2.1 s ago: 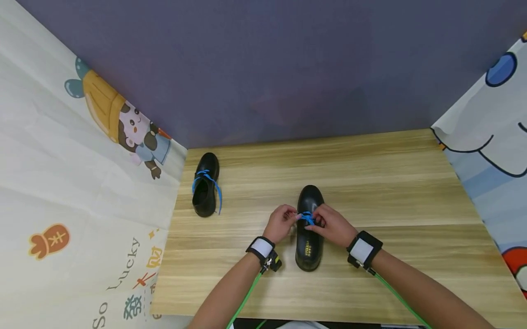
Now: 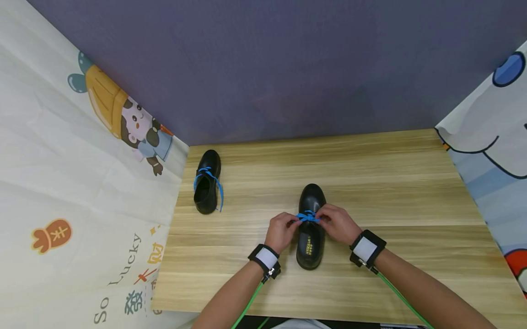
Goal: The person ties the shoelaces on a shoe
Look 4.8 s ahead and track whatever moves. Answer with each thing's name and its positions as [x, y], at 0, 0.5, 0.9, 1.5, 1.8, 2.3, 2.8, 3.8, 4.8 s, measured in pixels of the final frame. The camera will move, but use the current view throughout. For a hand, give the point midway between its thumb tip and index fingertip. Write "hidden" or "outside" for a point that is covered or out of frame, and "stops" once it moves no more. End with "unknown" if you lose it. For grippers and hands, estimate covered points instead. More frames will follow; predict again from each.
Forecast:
left hand: [303, 223] [303, 223] [300, 224] [295, 221] [294, 222] [296, 225] [290, 209] [302, 223] [304, 229]
right hand: [320, 221] [323, 224] [326, 222] [331, 220] [333, 221] [333, 222] [332, 218] [323, 225] [320, 225]

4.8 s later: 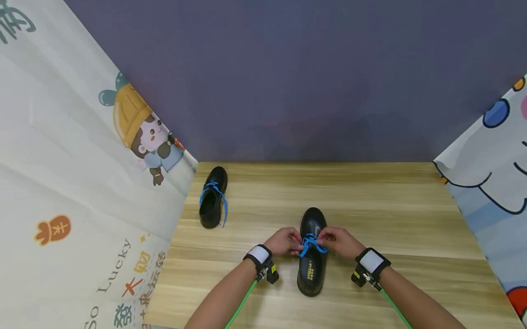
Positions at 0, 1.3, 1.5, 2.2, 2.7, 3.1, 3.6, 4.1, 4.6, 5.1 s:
left hand: [305, 247] [303, 241] [303, 239] [299, 238] [299, 240] [298, 239] [299, 239] [301, 233] [309, 241] [309, 239]
right hand: [321, 244] [323, 244] [325, 243] [327, 242] [327, 242] [329, 242] [325, 239] [309, 240] [316, 243] [321, 239]

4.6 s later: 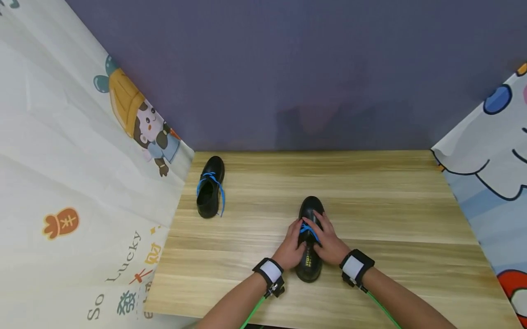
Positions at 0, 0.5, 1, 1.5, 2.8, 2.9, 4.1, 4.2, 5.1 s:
black leather shoe: [310, 239] [311, 237] [317, 222] [326, 203] [330, 189] [329, 189] [339, 182] [340, 181] [347, 182]
black leather shoe: [210, 186] [210, 186] [210, 186] [210, 186] [209, 183] [209, 183] [217, 190] [219, 191] [233, 199]
blue shoelace: [308, 228] [309, 226] [315, 212] [324, 192] [325, 178] [325, 178] [337, 172] [338, 172] [346, 172]
blue shoelace: [211, 176] [211, 176] [211, 176] [211, 176] [211, 176] [211, 176] [218, 182] [220, 182] [234, 190]
left hand: [307, 231] [306, 228] [281, 218] [256, 212] [222, 196] [219, 195] [225, 207] [227, 209] [244, 219]
right hand: [313, 232] [318, 229] [327, 212] [336, 193] [332, 182] [331, 183] [338, 192] [339, 192] [349, 191]

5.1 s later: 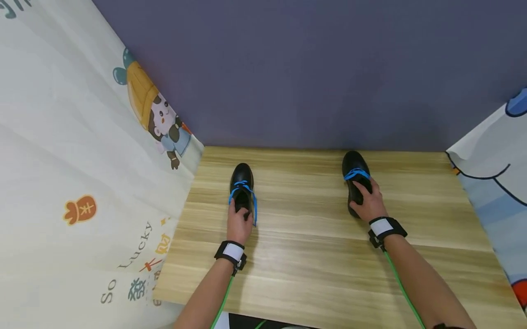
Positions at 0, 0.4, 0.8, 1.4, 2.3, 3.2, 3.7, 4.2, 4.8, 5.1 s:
black leather shoe: [357, 184] [381, 186] [393, 185] [408, 188] [421, 159] stops
black leather shoe: [241, 195] [241, 195] [247, 197] [251, 199] [275, 200] [327, 221] stops
blue shoelace: [357, 174] [381, 175] [393, 176] [409, 178] [423, 148] stops
blue shoelace: [242, 186] [243, 187] [248, 189] [252, 191] [276, 192] [323, 213] stops
left hand: [251, 216] [250, 217] [255, 219] [259, 222] [289, 225] [346, 256] [340, 243] [326, 217] stops
right hand: [358, 193] [382, 194] [394, 194] [408, 194] [362, 197] [330, 216] [333, 215] [333, 215] [334, 219] [336, 220]

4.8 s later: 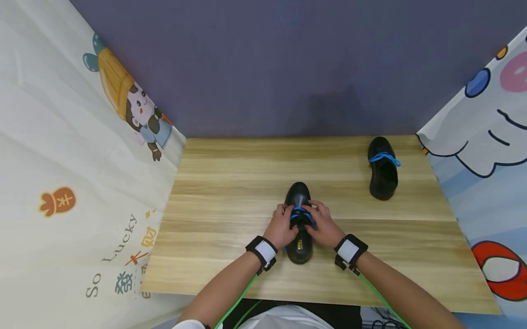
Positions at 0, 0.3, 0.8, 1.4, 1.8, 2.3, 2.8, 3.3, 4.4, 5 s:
left hand: [298, 217] [297, 217] [297, 216] [297, 216] [299, 220] [290, 215] [285, 212] [282, 212] [287, 216] [287, 202]
right hand: [307, 218] [308, 219] [311, 216] [311, 214] [312, 217] [319, 218] [320, 215] [333, 211] [329, 222] [330, 207]

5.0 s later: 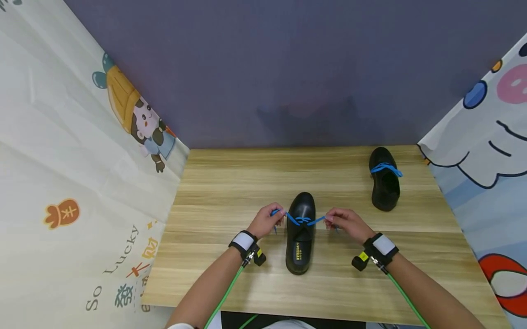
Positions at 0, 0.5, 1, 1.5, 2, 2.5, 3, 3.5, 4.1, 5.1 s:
left hand: [287, 215] [286, 213] [286, 207] [282, 198] [300, 209] [290, 204] [302, 210] [301, 208] stops
right hand: [331, 220] [327, 219] [328, 210] [326, 202] [313, 206] [310, 204] [308, 207] [302, 209] [304, 215] [310, 220]

